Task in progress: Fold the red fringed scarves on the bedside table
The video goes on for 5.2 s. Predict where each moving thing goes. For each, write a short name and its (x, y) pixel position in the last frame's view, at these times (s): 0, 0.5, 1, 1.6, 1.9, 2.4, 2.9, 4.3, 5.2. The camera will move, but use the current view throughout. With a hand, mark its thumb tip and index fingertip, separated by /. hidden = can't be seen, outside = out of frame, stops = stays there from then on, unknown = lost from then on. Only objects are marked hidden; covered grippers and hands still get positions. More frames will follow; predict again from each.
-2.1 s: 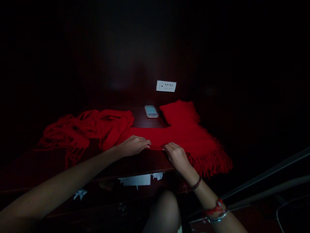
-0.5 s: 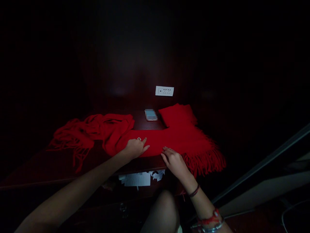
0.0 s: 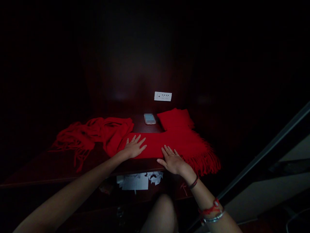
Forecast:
long red fringed scarf: (147, 144) (148, 144) (148, 145) (147, 145) (147, 145) (146, 146) (137, 144) stops
right hand: (157, 157)/(161, 146) (176, 143)/(176, 137) (159, 140)/(159, 134) (153, 143)/(154, 135) (150, 146)/(152, 139) unknown

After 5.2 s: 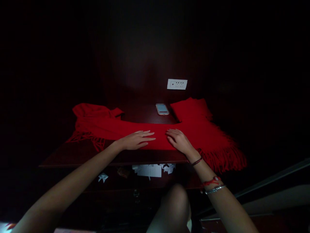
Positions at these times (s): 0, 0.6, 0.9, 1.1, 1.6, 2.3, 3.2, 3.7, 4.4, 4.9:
left hand: (147, 143)/(155, 137) (134, 146)/(138, 144) (122, 143)/(132, 142) (126, 142)/(132, 141) (129, 143)/(134, 141) (130, 144)/(133, 143) (138, 138)/(143, 132) (137, 132)/(141, 126) (127, 142)/(135, 138) (141, 134)/(143, 128)
right hand: (168, 138)/(164, 133) (166, 145)/(161, 143) (156, 151)/(152, 146) (147, 152)/(144, 145) (148, 145)/(143, 144) (147, 147)/(146, 147) (148, 149)/(144, 149) stops

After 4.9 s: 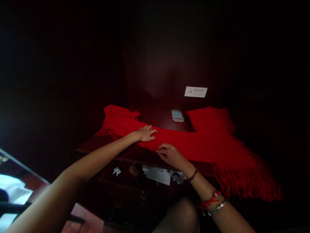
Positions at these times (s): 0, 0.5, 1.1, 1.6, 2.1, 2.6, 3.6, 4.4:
left hand: (155, 138)/(157, 132) (162, 138)/(167, 133) (164, 135)/(168, 131) (145, 147)/(152, 141) (155, 141)/(160, 140) unknown
right hand: (159, 153)/(155, 153) (159, 153)/(155, 152) (159, 154)/(155, 152) (160, 153)/(156, 151) (172, 147)/(169, 144) (170, 151)/(169, 142) (210, 163)/(205, 158) (211, 158)/(209, 156)

